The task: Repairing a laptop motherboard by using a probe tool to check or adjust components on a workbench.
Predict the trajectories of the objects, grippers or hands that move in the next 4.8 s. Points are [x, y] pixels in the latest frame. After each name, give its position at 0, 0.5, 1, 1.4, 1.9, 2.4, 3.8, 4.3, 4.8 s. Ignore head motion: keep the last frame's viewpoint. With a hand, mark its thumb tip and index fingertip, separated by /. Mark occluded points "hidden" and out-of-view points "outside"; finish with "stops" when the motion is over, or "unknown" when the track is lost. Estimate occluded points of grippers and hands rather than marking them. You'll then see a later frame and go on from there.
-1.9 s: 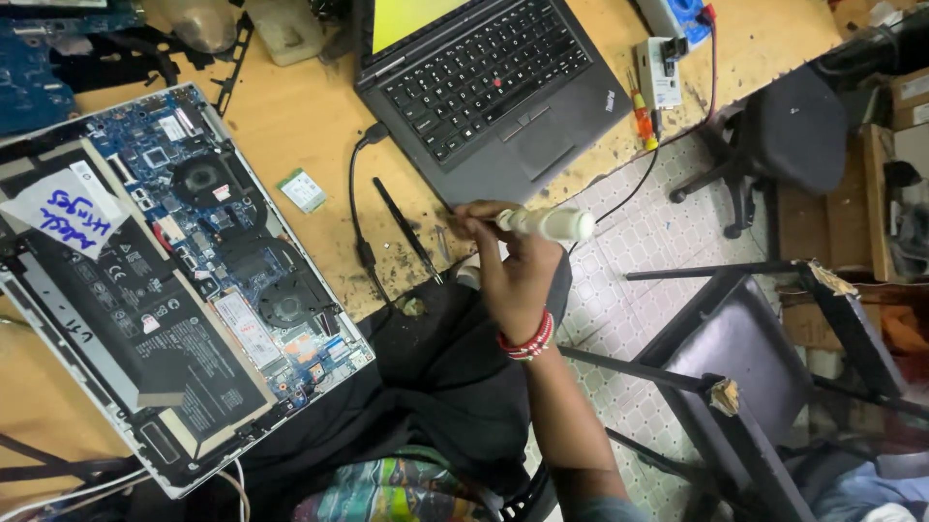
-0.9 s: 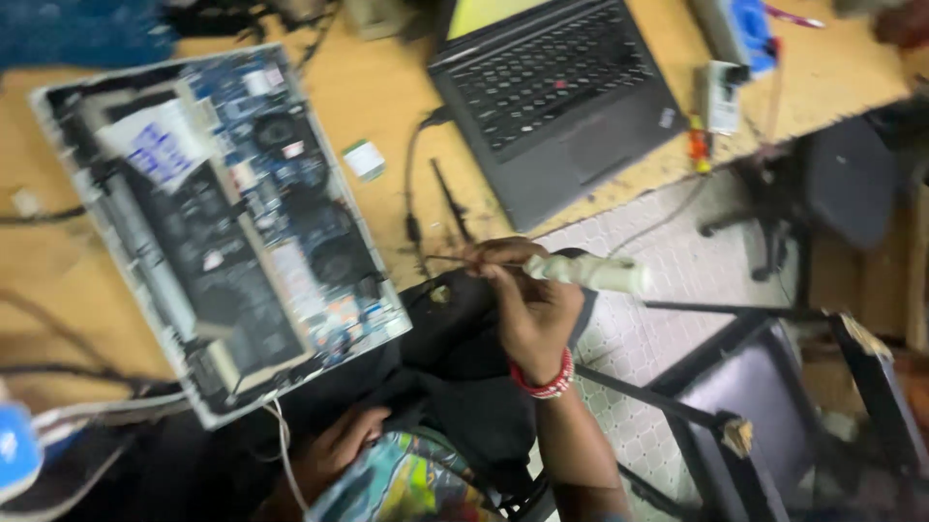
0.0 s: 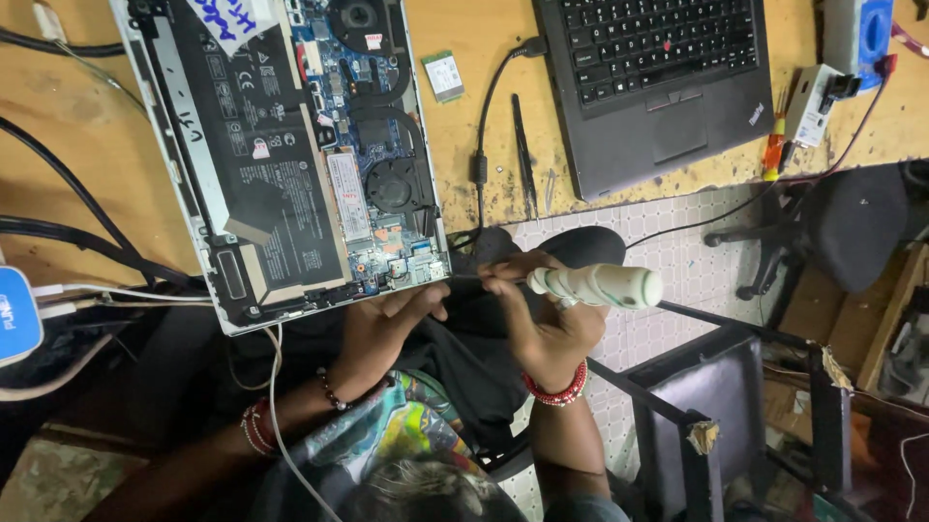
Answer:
white-handled screwdriver: [578, 284] [568, 294] [567, 310] [550, 318] [533, 289] [559, 292] [714, 290] [653, 227] [687, 278]
right hand: [486, 278]/[504, 283] [480, 279]/[487, 283] [478, 286]/[483, 288] [461, 286]/[467, 284] [465, 284]/[464, 286] [496, 302]/[477, 271] [615, 250]/[593, 247] [588, 194]/[571, 209] [584, 220]/[575, 223]

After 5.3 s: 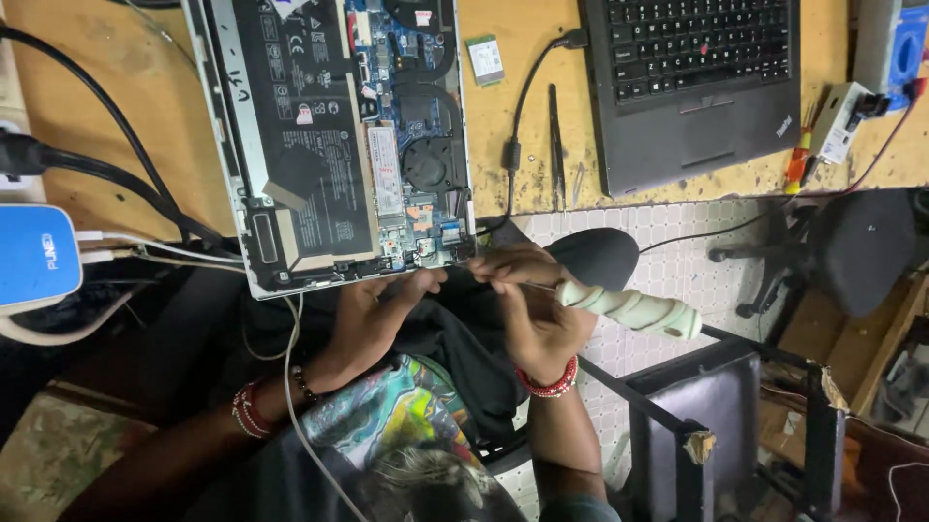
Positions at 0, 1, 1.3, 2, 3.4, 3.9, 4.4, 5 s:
white-handled screwdriver: [610, 303] [568, 306] [566, 310] [576, 298] [531, 310] [532, 287] [531, 276] [520, 297]
left hand: [428, 278]/[440, 288] [419, 278]/[433, 280] [426, 274]/[433, 271] [424, 281]/[416, 257] [423, 284]/[411, 244] [421, 283]/[418, 252] [423, 280]/[425, 271] [422, 279]/[426, 277]
right hand: [490, 278]/[496, 277] [468, 281]/[461, 284] [468, 288]/[459, 289] [469, 284]/[466, 284] [425, 276]/[440, 277] [438, 274]/[447, 274] [440, 266]/[445, 274] [419, 275]/[423, 282]

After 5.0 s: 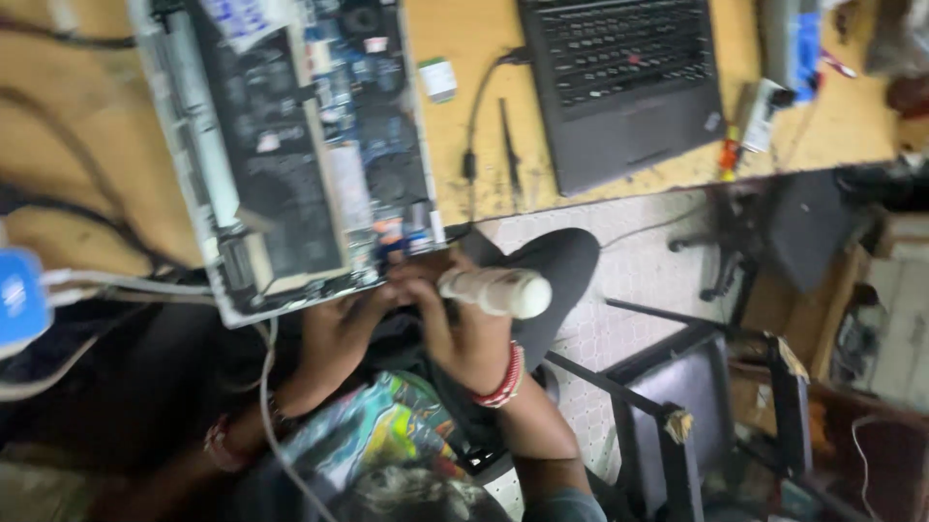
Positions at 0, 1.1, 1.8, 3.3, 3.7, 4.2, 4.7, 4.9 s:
white-handled screwdriver: [485, 289] [470, 313] [446, 283] [535, 249] [532, 376] [478, 410] [458, 414] [453, 413]
small Wi-Fi card with white label: [438, 78] [438, 78] [438, 78] [487, 155] [471, 283] [436, 327] [412, 320] [420, 326]
left hand: [392, 288]/[395, 285] [392, 289]/[402, 282] [397, 297]/[408, 291] [406, 324]/[418, 310] [437, 349]/[451, 320] [421, 326]/[425, 326] [402, 307]/[408, 321] [394, 305]/[406, 342]
right hand: [387, 277]/[391, 285] [392, 280]/[418, 312] [391, 275]/[415, 289] [500, 157]/[519, 166] [498, 291]/[502, 291] [440, 336]/[447, 326] [422, 341]/[431, 334] [440, 345]/[430, 338]

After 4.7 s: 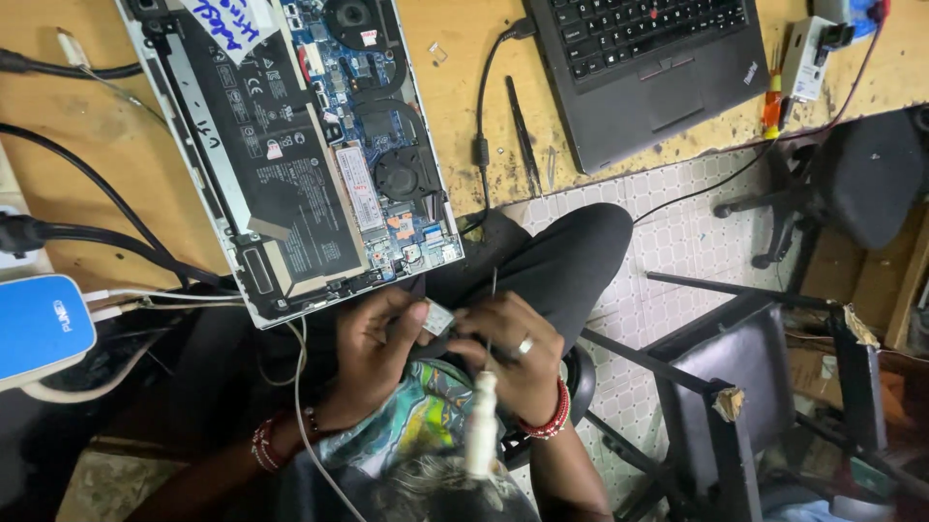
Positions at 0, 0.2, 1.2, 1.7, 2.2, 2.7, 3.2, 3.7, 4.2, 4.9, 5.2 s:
white-handled screwdriver: [482, 412] [477, 411] [457, 356] [423, 338] [416, 340] [415, 340] [416, 335] [419, 328] stops
small Wi-Fi card with white label: [436, 318] [443, 323] [443, 252] [412, 239] [406, 237] stops
left hand: [425, 305]/[432, 319] [417, 304]/[431, 339] [441, 316]/[409, 251] [423, 312]/[399, 262] [425, 312]/[392, 263] [423, 313]/[391, 264] [423, 315]/[393, 268] [427, 312]/[392, 263] [422, 311]/[394, 265] [419, 308]/[394, 271] [419, 312]/[397, 274]
right hand: [443, 341]/[452, 333] [460, 345]/[452, 337] [453, 273]/[456, 270] [419, 257]/[424, 255] [413, 258]/[419, 252] [412, 257]/[418, 253] [411, 255]/[414, 250] [413, 252]/[433, 243] [413, 249]/[440, 247] stops

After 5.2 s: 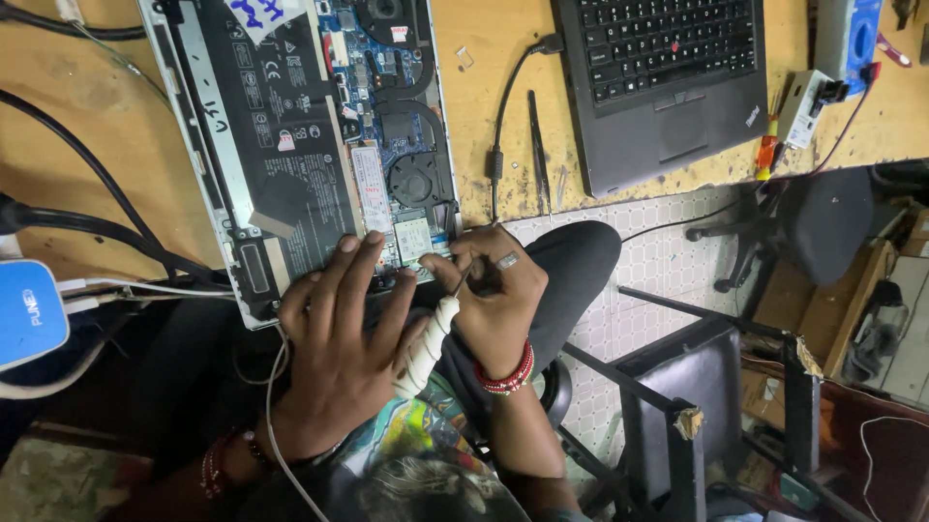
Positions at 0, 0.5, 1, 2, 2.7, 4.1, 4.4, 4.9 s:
white-handled screwdriver: [433, 338] [463, 353] [761, 279] [689, 263] [595, 291] [578, 290] [565, 310] [521, 274]
left hand: [432, 320]/[411, 278] [427, 310]/[423, 272] [438, 316]/[426, 275] [430, 316]/[423, 274] [416, 308]/[417, 273] [411, 303]/[414, 270] [411, 304]/[412, 272] [406, 313]/[420, 280]
right hand: [422, 255]/[452, 257] [455, 269]/[462, 271] [669, 246]/[658, 240] [613, 217]/[604, 212] [496, 273]/[496, 272] [483, 276]/[481, 273] [473, 281]/[465, 282] [427, 261]/[441, 266]

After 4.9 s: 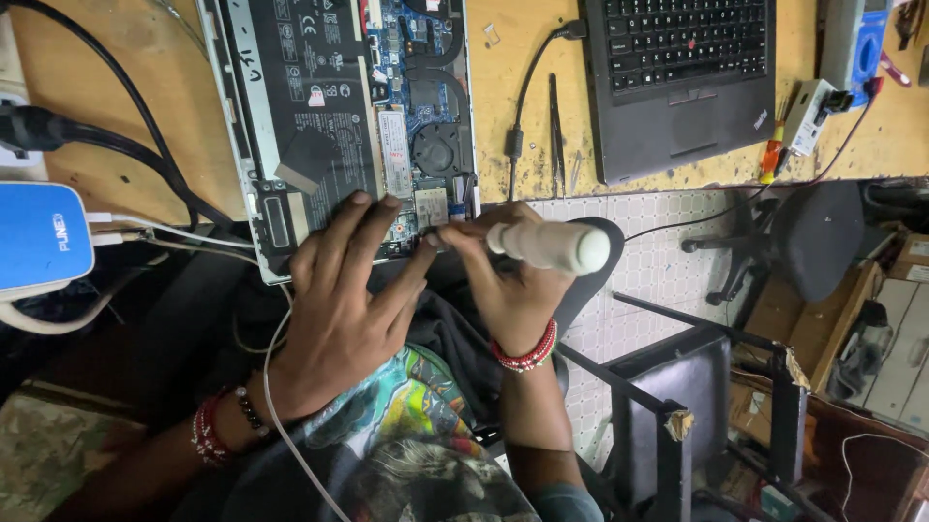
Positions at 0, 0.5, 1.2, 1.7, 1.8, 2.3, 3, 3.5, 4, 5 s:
white-handled screwdriver: [537, 244] [564, 272] [515, 271] [513, 272] [498, 250] [513, 267] [556, 231] [605, 274] [586, 263] [582, 281]
left hand: [421, 276]/[437, 244] [420, 279]/[419, 243] [480, 273]/[473, 227] [494, 245]/[484, 242] [481, 235]/[477, 234] [469, 246]/[463, 243] [428, 297]/[422, 260] [428, 283]/[439, 252] [428, 279]/[439, 246] [422, 272]/[433, 243]
right hand: [445, 226]/[458, 232] [459, 233]/[450, 223] [451, 233]/[470, 260] [473, 226]/[482, 253] [455, 228]/[476, 230] [485, 258]/[484, 232] [457, 227]/[474, 234] [506, 240]/[508, 238] [483, 244]/[489, 243] [478, 248]/[488, 248]

